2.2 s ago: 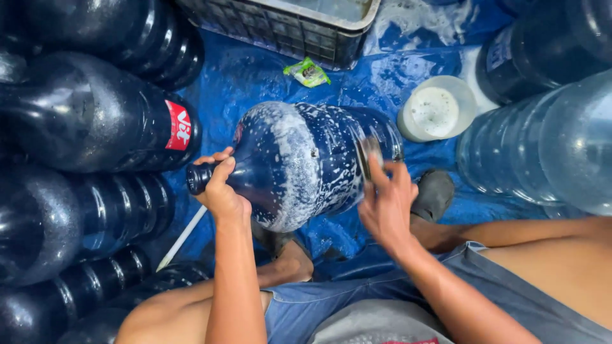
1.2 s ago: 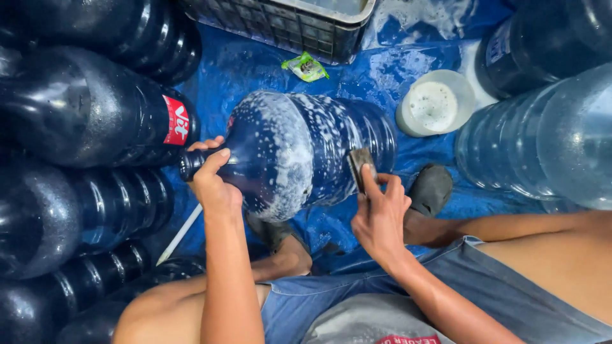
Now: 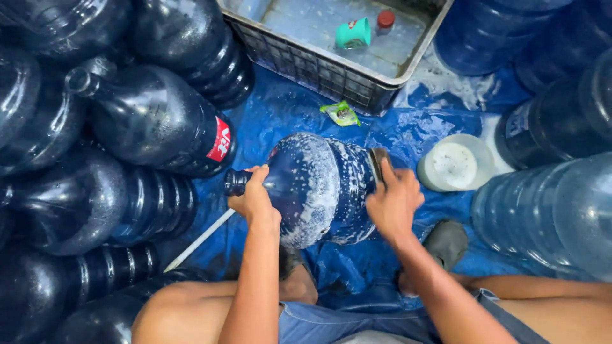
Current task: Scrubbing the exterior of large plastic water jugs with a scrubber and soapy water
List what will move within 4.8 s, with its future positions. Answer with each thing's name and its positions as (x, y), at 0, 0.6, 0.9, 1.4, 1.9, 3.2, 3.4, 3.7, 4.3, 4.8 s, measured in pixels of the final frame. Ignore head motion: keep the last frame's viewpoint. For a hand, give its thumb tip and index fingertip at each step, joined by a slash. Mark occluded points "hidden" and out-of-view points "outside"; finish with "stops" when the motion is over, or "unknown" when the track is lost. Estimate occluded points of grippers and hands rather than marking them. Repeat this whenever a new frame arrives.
soapy blue water jug: (320, 189) (327, 195) (327, 198) (329, 183) (323, 185) (330, 183) (328, 181) (329, 183) (330, 188) (332, 180)
dark scrub brush: (381, 169) (372, 163) (381, 220) (385, 220) (381, 207) (397, 183) (387, 160) (385, 207) (384, 199) (394, 204)
left hand: (269, 162)/(244, 179) (272, 174)/(255, 179) (269, 178)/(252, 181) (268, 184)/(247, 178) (255, 158)/(234, 188) (280, 176)/(258, 172) (274, 175)/(253, 172) (275, 178)/(253, 174) (274, 169)/(254, 177) (277, 177)/(254, 175)
right hand: (380, 188)/(382, 162) (374, 178)/(373, 155) (379, 247)/(384, 219) (381, 242)/(390, 216) (382, 233)/(383, 206) (393, 205)/(399, 180) (391, 182)/(391, 157) (383, 230)/(387, 204) (380, 224)/(384, 201) (391, 225)/(399, 201)

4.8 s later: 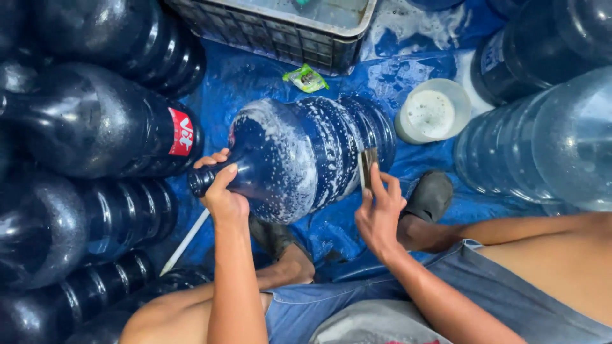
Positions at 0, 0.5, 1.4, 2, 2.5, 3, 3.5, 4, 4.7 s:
soapy blue water jug: (298, 157) (300, 163) (301, 172) (305, 168) (309, 175) (299, 163) (291, 156) (294, 163) (294, 166)
dark scrub brush: (369, 169) (372, 182) (349, 118) (359, 118) (351, 116) (427, 120) (354, 120) (349, 111) (380, 140)
left hand: (239, 165)/(212, 167) (241, 171)/(215, 169) (237, 164)/(216, 169) (251, 173)/(223, 169) (253, 184)/(228, 176) (232, 175)/(208, 173) (218, 165)/(203, 170) (229, 171)/(208, 170) (226, 181)/(202, 179)
right hand: (370, 191)/(374, 165) (376, 203)/(378, 174) (360, 130)/(354, 112) (367, 133)/(363, 112) (356, 125)/(346, 110) (428, 125)/(436, 121) (360, 143)/(359, 118) (357, 123)/(350, 106) (383, 161)/(386, 137)

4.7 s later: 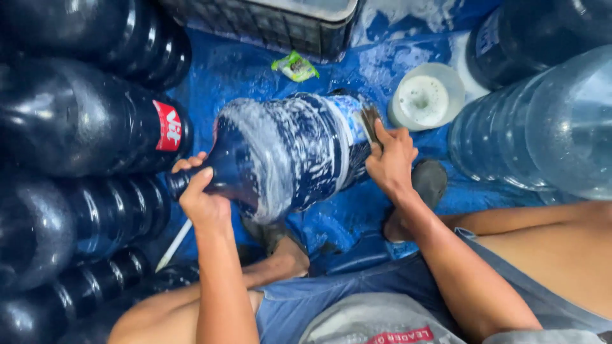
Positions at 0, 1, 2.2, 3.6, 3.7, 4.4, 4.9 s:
dark scrub brush: (371, 127) (352, 135) (360, 147) (347, 117) (338, 94) (355, 96) (351, 117)
left hand: (211, 173)/(187, 172) (209, 157)/(193, 166) (214, 172)/(187, 166) (213, 171)/(185, 170) (217, 170)/(186, 168) (215, 172)/(187, 169) (204, 159)/(187, 164)
right hand: (375, 149)/(377, 123) (355, 159)/(357, 133) (365, 168)/(364, 140) (350, 140)/(348, 115) (346, 113)/(338, 91) (362, 113)/(359, 88) (354, 141)/(352, 117)

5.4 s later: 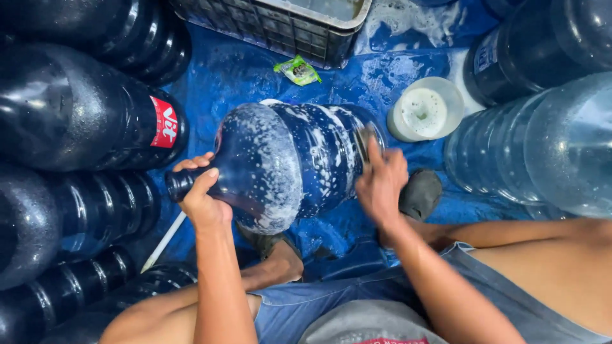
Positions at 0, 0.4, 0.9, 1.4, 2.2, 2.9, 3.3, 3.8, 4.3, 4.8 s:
soapy blue water jug: (283, 164) (285, 170) (303, 175) (289, 157) (286, 151) (297, 160) (292, 156) (297, 168) (291, 144) (295, 150)
dark scrub brush: (367, 145) (365, 123) (393, 91) (418, 93) (363, 103) (339, 98) (383, 171) (357, 107) (344, 188) (424, 104)
left hand: (217, 172)/(191, 172) (219, 175)/(192, 172) (245, 190)/(216, 173) (200, 151)/(182, 170) (218, 165)/(188, 162) (235, 177)/(204, 168) (223, 176)/(193, 166) (236, 177)/(205, 164) (203, 147)/(201, 164) (207, 165)/(185, 156)
right hand: (368, 169)/(371, 141) (370, 135)/(367, 120) (400, 105)/(394, 94) (420, 103)/(425, 90) (372, 122)/(370, 98) (353, 102)/(340, 91) (384, 191)/(391, 167) (366, 112)/(358, 107) (346, 197)/(343, 185) (429, 113)/(427, 105)

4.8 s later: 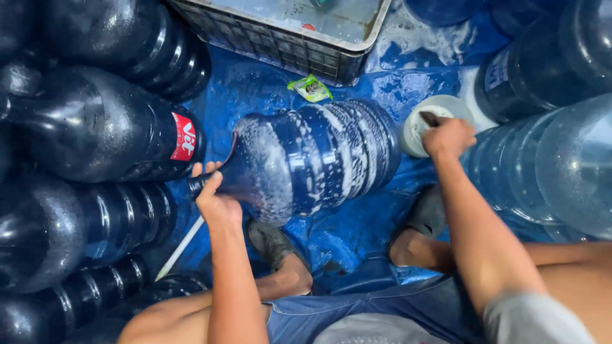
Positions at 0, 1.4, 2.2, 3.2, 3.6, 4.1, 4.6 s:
soapy blue water jug: (304, 162) (360, 133) (354, 161) (358, 149) (368, 143) (361, 141) (358, 136)
dark scrub brush: (432, 119) (432, 45) (381, 83) (366, 116) (403, 77) (351, 143) (354, 166)
left hand: (219, 175)/(199, 166) (237, 135)/(227, 116) (332, 185)/(284, 129) (333, 184)/(279, 141) (326, 178)/(276, 130) (332, 189)/(271, 135) (330, 192)/(270, 134)
right hand: (437, 129)/(435, 121) (449, 59)/(449, 34) (426, 121)/(386, 86) (423, 148)/(370, 115) (436, 129)/(412, 77) (398, 189)/(339, 139) (413, 207)/(364, 167)

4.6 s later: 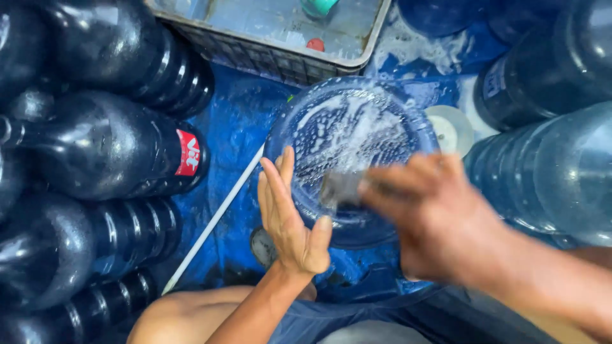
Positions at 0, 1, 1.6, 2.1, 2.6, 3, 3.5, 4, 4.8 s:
soapy blue water jug: (350, 162) (331, 154) (340, 161) (342, 179) (301, 175) (296, 169) (303, 171) (298, 171) (309, 178)
dark scrub brush: (350, 188) (376, 199) (450, 89) (443, 131) (444, 127) (390, 194) (372, 228) (388, 183) (373, 190)
left hand: (324, 217)/(266, 162) (316, 192)/(308, 160) (321, 204)/(311, 168) (344, 223)/(329, 168) (327, 206)/(302, 153) (315, 197)/(299, 145) (320, 201)/(306, 148) (318, 197)/(301, 147) (330, 211)/(322, 160)
right hand: (409, 228)/(359, 190) (394, 224)/(369, 200) (477, 107)/(446, 96) (439, 131)/(435, 132) (456, 140)/(441, 114) (397, 209)/(406, 194) (387, 256)/(376, 228) (396, 205)/(399, 184) (410, 219)/(380, 190)

